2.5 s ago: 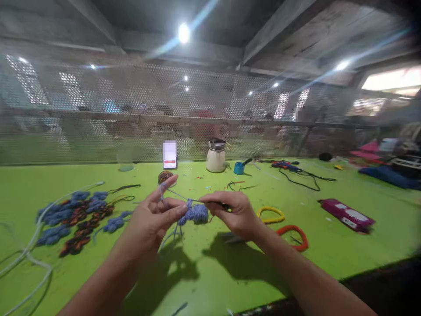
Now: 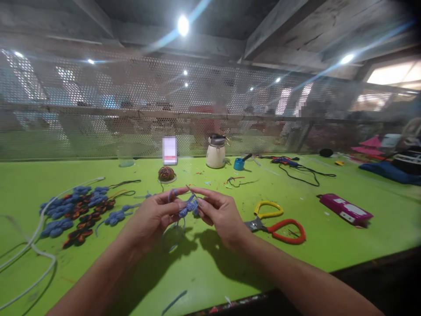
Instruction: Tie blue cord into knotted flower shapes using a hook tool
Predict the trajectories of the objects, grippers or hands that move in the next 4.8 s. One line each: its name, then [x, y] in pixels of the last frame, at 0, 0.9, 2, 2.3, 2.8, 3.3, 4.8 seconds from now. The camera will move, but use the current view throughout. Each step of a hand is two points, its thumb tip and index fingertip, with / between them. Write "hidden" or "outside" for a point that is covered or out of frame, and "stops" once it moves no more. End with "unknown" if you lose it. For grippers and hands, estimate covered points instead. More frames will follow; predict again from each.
blue yarn flower in progress: [189, 207] [187, 213] [188, 205] [182, 207] [179, 211] [186, 210] [180, 209]
thin crochet hook: [199, 199] [198, 209] [195, 206] [196, 204] [192, 208] [193, 203] [201, 201]
left hand: [190, 203]/[190, 190] [191, 208]/[194, 198] [188, 202]/[188, 186] [188, 206]/[188, 189] [179, 209]/[175, 207] [187, 211]/[187, 182] [185, 203]/[182, 182]
right hand: [195, 202]/[189, 188] [211, 210]/[191, 208] [191, 207]/[184, 199] [198, 209]/[185, 202] [200, 215]/[183, 209] [195, 209]/[186, 201] [200, 204]/[192, 202]

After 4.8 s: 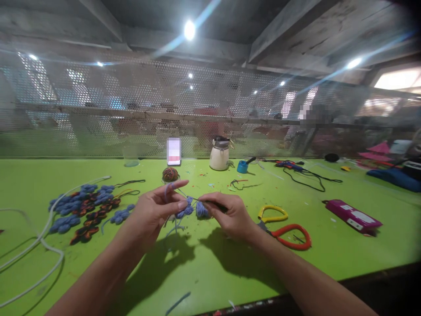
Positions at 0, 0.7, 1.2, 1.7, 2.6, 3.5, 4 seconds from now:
blue yarn flower in progress: [185, 210] [185, 209] [194, 210] [198, 208] [188, 209] [189, 214] [196, 211]
thin crochet hook: [205, 203] [203, 203] [201, 202] [208, 214] [200, 203] [199, 210] [200, 208]
left hand: [190, 203]/[188, 183] [188, 204]/[186, 193] [196, 206]/[183, 176] [194, 209]/[195, 179] [190, 204]/[189, 187] [194, 208]/[193, 193] [192, 204]/[196, 186]
right hand: [205, 206]/[197, 203] [205, 208]/[200, 206] [202, 205]/[194, 196] [198, 205]/[190, 194] [207, 210]/[195, 205] [216, 215]/[194, 208] [199, 210]/[191, 204]

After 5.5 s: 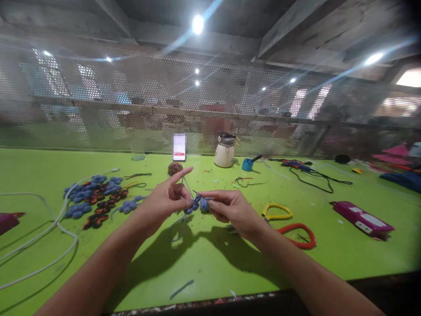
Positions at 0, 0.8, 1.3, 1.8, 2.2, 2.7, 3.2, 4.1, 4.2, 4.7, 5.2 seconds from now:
blue yarn flower in progress: [195, 205] [202, 201] [198, 202] [195, 203] [195, 203] [196, 204] [198, 203] [202, 209] [204, 205] [201, 201] [196, 200]
thin crochet hook: [205, 197] [212, 207] [211, 195] [219, 195] [220, 195] [214, 198] [206, 194] [208, 200] [208, 200] [209, 194] [206, 196]
left hand: [197, 200]/[191, 169] [200, 196]/[193, 166] [201, 195]/[186, 166] [201, 195]/[184, 163] [201, 196]/[186, 164] [200, 196]/[187, 167] [201, 198]/[189, 171] [202, 206]/[194, 171] [199, 206]/[200, 172] [201, 198]/[189, 175] [196, 195]/[188, 174]
right hand: [206, 204]/[196, 195] [203, 196]/[202, 196] [211, 198]/[206, 188] [219, 197]/[209, 195] [218, 198]/[209, 196] [214, 203]/[208, 200] [207, 199]/[199, 192] [207, 205]/[198, 199] [206, 202]/[197, 197] [207, 196]/[200, 186] [208, 199]/[197, 193]

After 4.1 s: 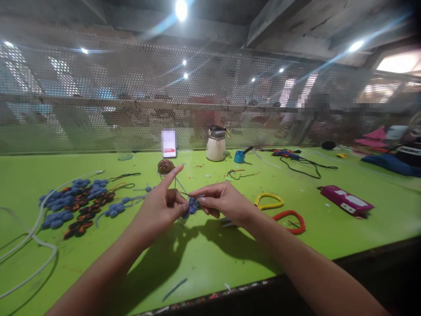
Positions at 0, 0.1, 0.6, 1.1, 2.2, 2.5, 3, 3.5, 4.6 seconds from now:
blue yarn flower in progress: [192, 206] [195, 202] [191, 198] [185, 197] [193, 201] [185, 196] [178, 198] [183, 199] [188, 200]
thin crochet hook: [198, 197] [199, 196] [198, 190] [195, 192] [198, 197] [192, 195] [189, 194] [192, 193] [195, 193]
left hand: [192, 204]/[182, 168] [189, 203]/[188, 168] [190, 195]/[177, 172] [184, 192]/[176, 171] [187, 197]/[189, 170] [186, 191]/[173, 168] [180, 190]/[173, 167] [185, 195]/[188, 184] [189, 193]/[182, 170]
right hand: [197, 201]/[187, 196] [196, 199]/[186, 194] [196, 192]/[189, 183] [198, 196]/[187, 190] [195, 200]/[184, 196] [193, 198]/[184, 189] [209, 201]/[184, 193] [199, 202]/[184, 193] [194, 199]/[184, 189]

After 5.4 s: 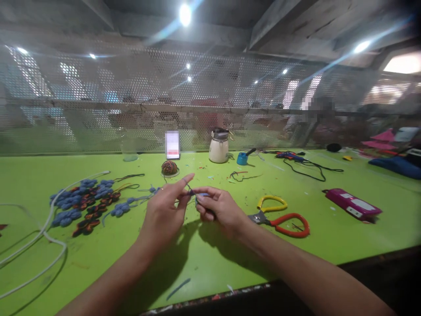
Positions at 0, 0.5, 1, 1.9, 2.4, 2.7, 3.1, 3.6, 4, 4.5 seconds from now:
blue yarn flower in progress: [198, 199] [185, 200] [184, 201] [190, 200] [192, 201] [192, 201] [197, 202] [194, 200] stops
thin crochet hook: [205, 206] [210, 192] [209, 192] [198, 194] [200, 195] stops
left hand: [191, 195]/[191, 174] [189, 193]/[183, 170] [188, 193]/[183, 171] [192, 196]/[190, 177] [194, 201]/[190, 177] [191, 198]/[187, 176] [190, 203]/[195, 179] [196, 199]/[191, 182] stops
right hand: [194, 196]/[189, 194] [205, 195]/[197, 192] [209, 194]/[199, 193] [198, 197]/[190, 185] [198, 198]/[189, 186] [199, 199]/[190, 189] [198, 200]/[190, 194] [198, 194]/[191, 182] [200, 197]/[190, 188] [200, 200]/[191, 186]

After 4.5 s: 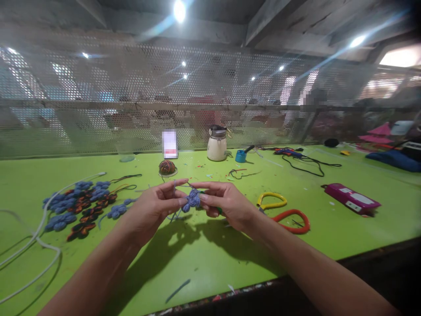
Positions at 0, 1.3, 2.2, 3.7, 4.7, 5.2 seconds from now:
thin crochet hook: [200, 193] [196, 199] [197, 199] [198, 204] [198, 199] [193, 193]
left hand: [190, 200]/[190, 181] [191, 201]/[188, 185] [192, 201]/[186, 179] [196, 203]/[189, 180] [192, 201]/[189, 170] [187, 190]/[177, 169]
right hand: [198, 199]/[189, 186] [212, 203]/[193, 198] [215, 201]/[194, 196] [217, 203]/[195, 204] [213, 205]/[192, 201] [194, 198]/[187, 191]

